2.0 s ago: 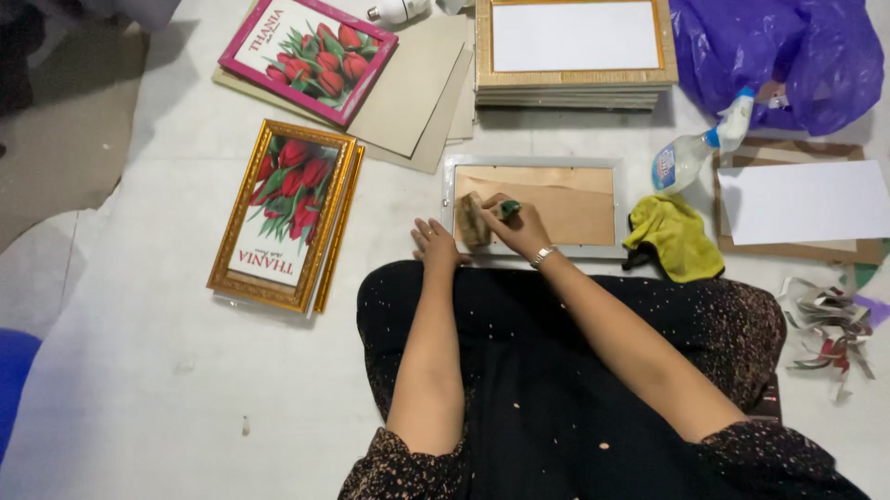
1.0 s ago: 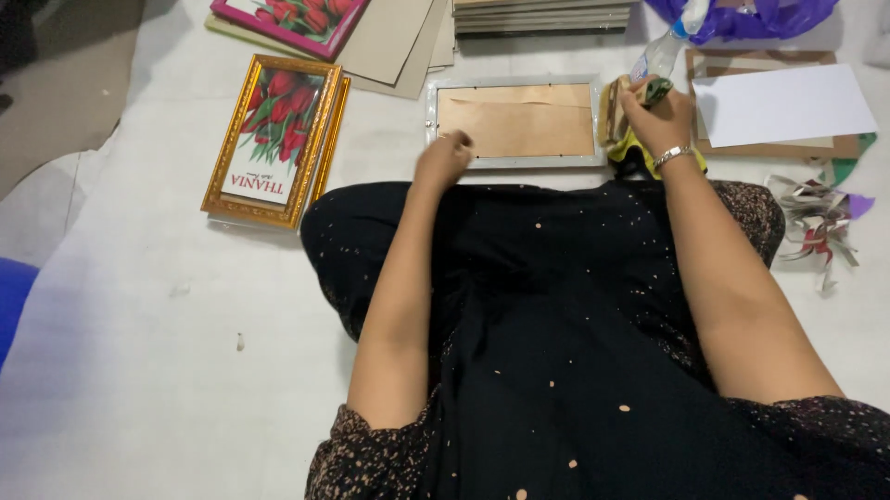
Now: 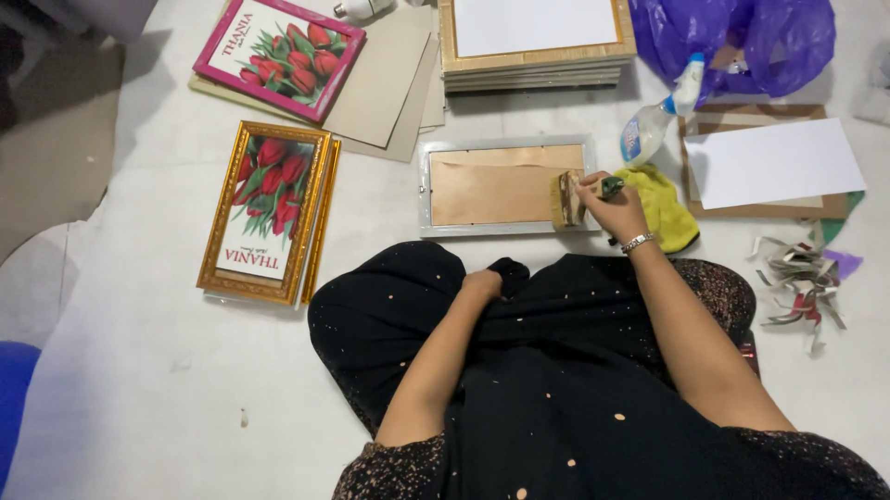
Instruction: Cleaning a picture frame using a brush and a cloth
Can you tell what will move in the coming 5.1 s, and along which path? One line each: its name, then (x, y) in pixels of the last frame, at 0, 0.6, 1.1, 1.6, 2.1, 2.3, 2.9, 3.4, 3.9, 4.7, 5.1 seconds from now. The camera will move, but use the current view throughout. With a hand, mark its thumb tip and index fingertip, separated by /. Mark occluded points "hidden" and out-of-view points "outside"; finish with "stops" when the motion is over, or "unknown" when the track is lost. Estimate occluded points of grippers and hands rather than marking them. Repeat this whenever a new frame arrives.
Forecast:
wide paintbrush with green-tipped handle: (580, 196) (513, 201) (512, 188) (503, 150) (498, 141) (573, 134) (469, 153) (567, 147) (597, 157) (477, 197) (454, 188)
left hand: (494, 301)/(497, 286) (453, 237)/(453, 239) (413, 231)/(406, 211) (420, 224)/(405, 210) (421, 222)/(403, 205) (419, 218)/(402, 205) (427, 223)/(402, 209) (432, 220)/(402, 203) (435, 221)/(404, 203) (415, 198)/(401, 203) (404, 195)/(395, 207)
right hand: (577, 194)/(579, 188) (512, 207)/(515, 191) (510, 182)/(519, 187) (496, 151)/(505, 139) (493, 126)/(504, 134) (573, 122)/(585, 130) (476, 162)/(470, 151) (571, 148)/(567, 139) (580, 155)/(610, 152) (463, 191)/(483, 191) (443, 173)/(452, 177)

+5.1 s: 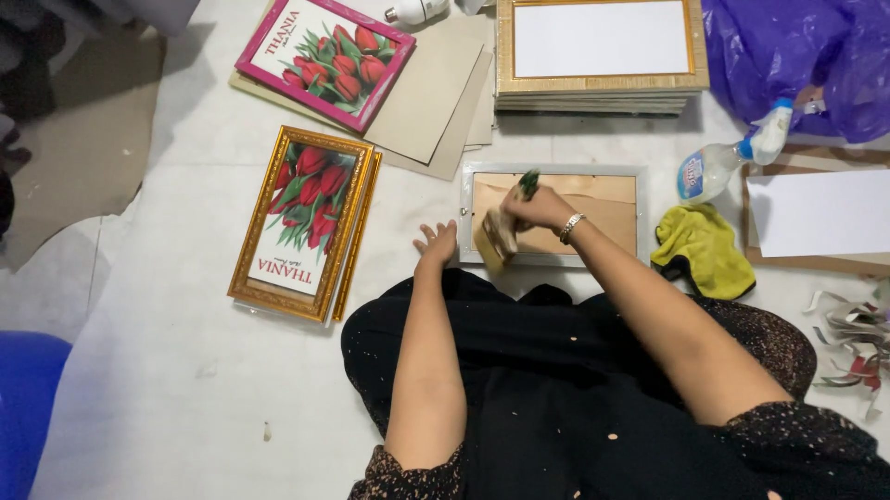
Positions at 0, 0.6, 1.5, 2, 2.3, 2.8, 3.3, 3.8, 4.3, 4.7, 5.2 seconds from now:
wide paintbrush with green-tipped handle: (508, 221) (506, 158) (511, 202) (606, 218) (666, 215) (606, 232) (661, 217) (663, 196) (529, 196) (424, 192) (399, 205)
left hand: (451, 220)/(438, 228) (459, 224)/(436, 230) (459, 226)/(437, 229) (454, 221)/(436, 227) (454, 223)/(436, 227) (451, 221)/(433, 227) (456, 223)/(434, 226) (454, 226)/(438, 227) (526, 249)/(523, 252) (425, 237)/(430, 238) (412, 248)/(394, 242)
right hand: (498, 206)/(506, 208) (503, 159)/(505, 149) (509, 212)/(510, 195) (610, 209)/(616, 208) (652, 214)/(653, 212) (603, 228)/(614, 230) (659, 212)/(667, 211) (658, 207)/(657, 198) (514, 228)/(509, 220) (582, 256)/(581, 240) (655, 256)/(659, 251)

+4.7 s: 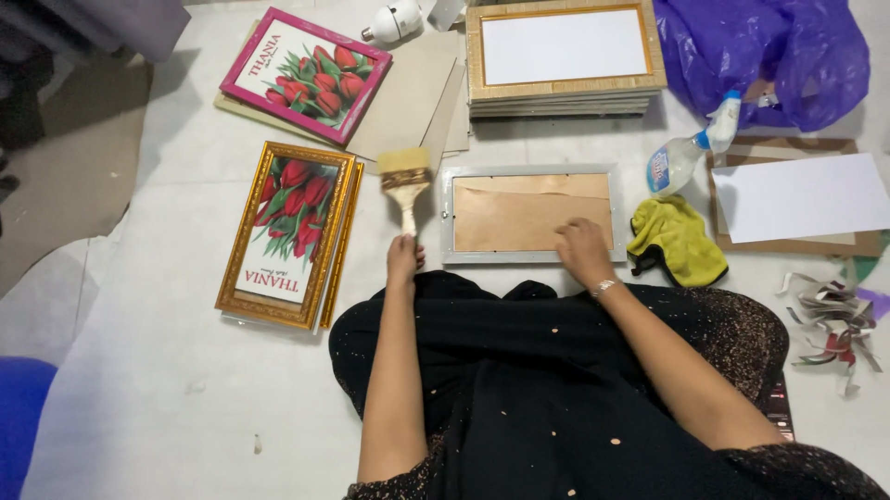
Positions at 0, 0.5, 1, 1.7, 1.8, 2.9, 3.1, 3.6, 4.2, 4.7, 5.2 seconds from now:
gray picture frame with brown backing: (533, 212) (533, 212) (531, 208) (535, 198) (545, 198) (538, 196) (542, 196) (542, 193) (533, 196) stops
wide paintbrush with green-tipped handle: (406, 193) (382, 207) (391, 206) stops
yellow cleaning cloth: (676, 242) (671, 232) (644, 223) (603, 203) (555, 218) (561, 225) (509, 235) (586, 222) (652, 240) (630, 241) (639, 230)
left hand: (408, 235)/(414, 237) (397, 247)/(379, 243) (452, 245)/(438, 239) (452, 220)/(454, 221) (453, 220)/(455, 221) (453, 223)/(457, 226) (455, 221)/(458, 224) (453, 215)/(458, 222) (443, 217)/(445, 221) (465, 222)/(468, 232) (526, 225)/(518, 238)
right hand: (559, 244)/(557, 229) (630, 243)/(633, 238) (640, 226)/(653, 211) (603, 212)/(601, 187) (556, 234)/(542, 208) (542, 238)/(541, 223) (480, 247)/(480, 233) (569, 230)/(570, 217) (654, 219)/(657, 210) (619, 212)/(624, 211) (623, 207)/(631, 198)

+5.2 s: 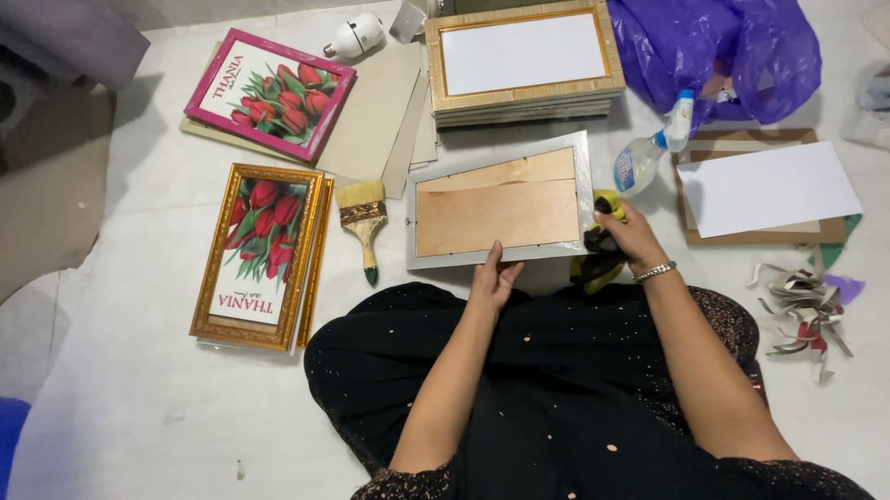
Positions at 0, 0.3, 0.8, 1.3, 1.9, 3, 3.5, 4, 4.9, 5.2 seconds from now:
gray picture frame with brown backing: (498, 206) (495, 212) (493, 211) (514, 219) (522, 193) (517, 188) (515, 188) (502, 190) (493, 220) (518, 225)
yellow cleaning cloth: (604, 239) (587, 224) (604, 180) (619, 217) (609, 259) (523, 251) (533, 256) (598, 255) (575, 270) (593, 266)
left hand: (497, 237)/(492, 249) (493, 247)/(490, 255) (490, 245)/(489, 250) (480, 243)/(481, 248) (489, 226)/(487, 221) (478, 229)/(469, 217) (477, 231)/(468, 220) (450, 220)/(447, 223) (470, 269)/(459, 259) (457, 263)/(454, 263)
right hand: (590, 215)/(598, 205) (598, 236)/(593, 215) (599, 185)/(599, 168) (623, 193)/(620, 192) (608, 215)/(620, 210) (490, 279)/(483, 255) (512, 279)/(494, 256) (591, 221)/(598, 229) (576, 222)/(567, 239) (598, 231)/(596, 230)

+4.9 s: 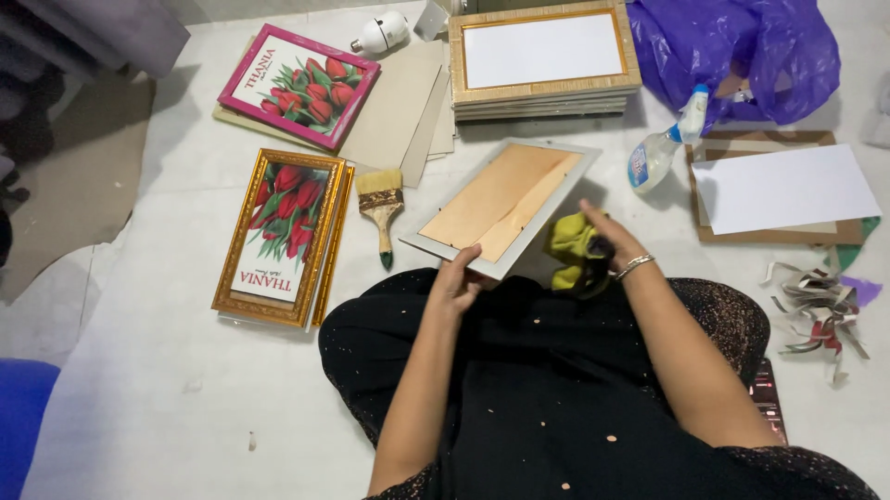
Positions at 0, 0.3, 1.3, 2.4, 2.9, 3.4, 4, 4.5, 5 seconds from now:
gray picture frame with brown backing: (502, 203) (527, 209) (523, 186) (523, 183) (519, 182) (518, 181) (519, 182) (522, 185) (520, 192)
yellow cleaning cloth: (580, 251) (599, 253) (588, 242) (493, 223) (570, 206) (628, 197) (634, 198) (643, 201) (626, 211)
left hand: (478, 249)/(468, 241) (465, 244)/(462, 246) (445, 237)/(451, 212) (446, 229)/(447, 207) (450, 227)/(444, 204) (449, 227)/(442, 202) (447, 226)/(443, 201) (448, 225)/(444, 199) (475, 221)/(428, 228)
right hand: (582, 204)/(574, 222) (604, 217)/(603, 218) (582, 197)/(593, 210) (473, 233)/(460, 209) (541, 221)/(546, 198) (596, 211)/(601, 185) (605, 210)/(614, 185) (622, 208)/(628, 184) (619, 227)/(617, 206)

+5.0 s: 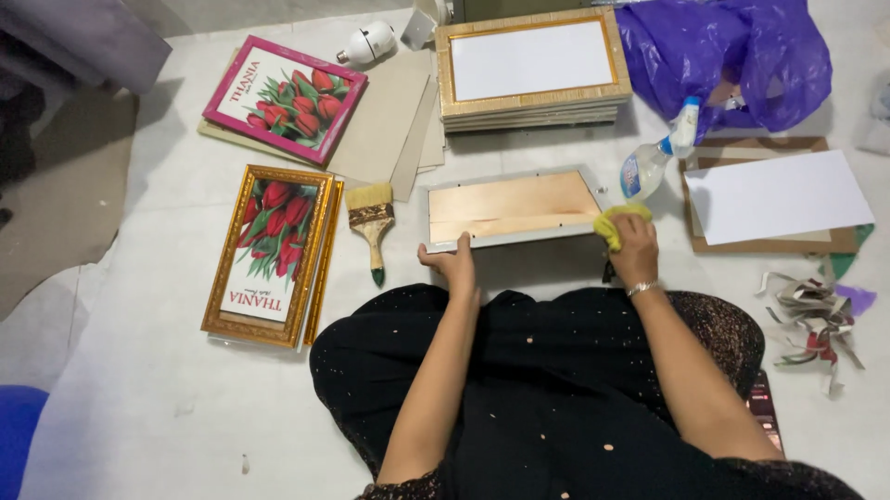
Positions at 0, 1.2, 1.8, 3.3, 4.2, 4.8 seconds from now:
gray picture frame with brown backing: (513, 207) (541, 219) (534, 193) (523, 193) (504, 188) (480, 205)
yellow cleaning cloth: (620, 225) (644, 230) (610, 249) (618, 234) (580, 238) (601, 252)
left hand: (468, 237)/(420, 244) (518, 235)/(518, 244) (489, 218)/(476, 211) (485, 218)/(468, 210) (419, 247)/(451, 227) (496, 250)/(485, 253)
right hand: (614, 240)/(611, 220) (659, 211)/(644, 213) (607, 223)/(619, 222) (592, 259)/(596, 229) (563, 249)/(570, 233) (587, 259)/(593, 234)

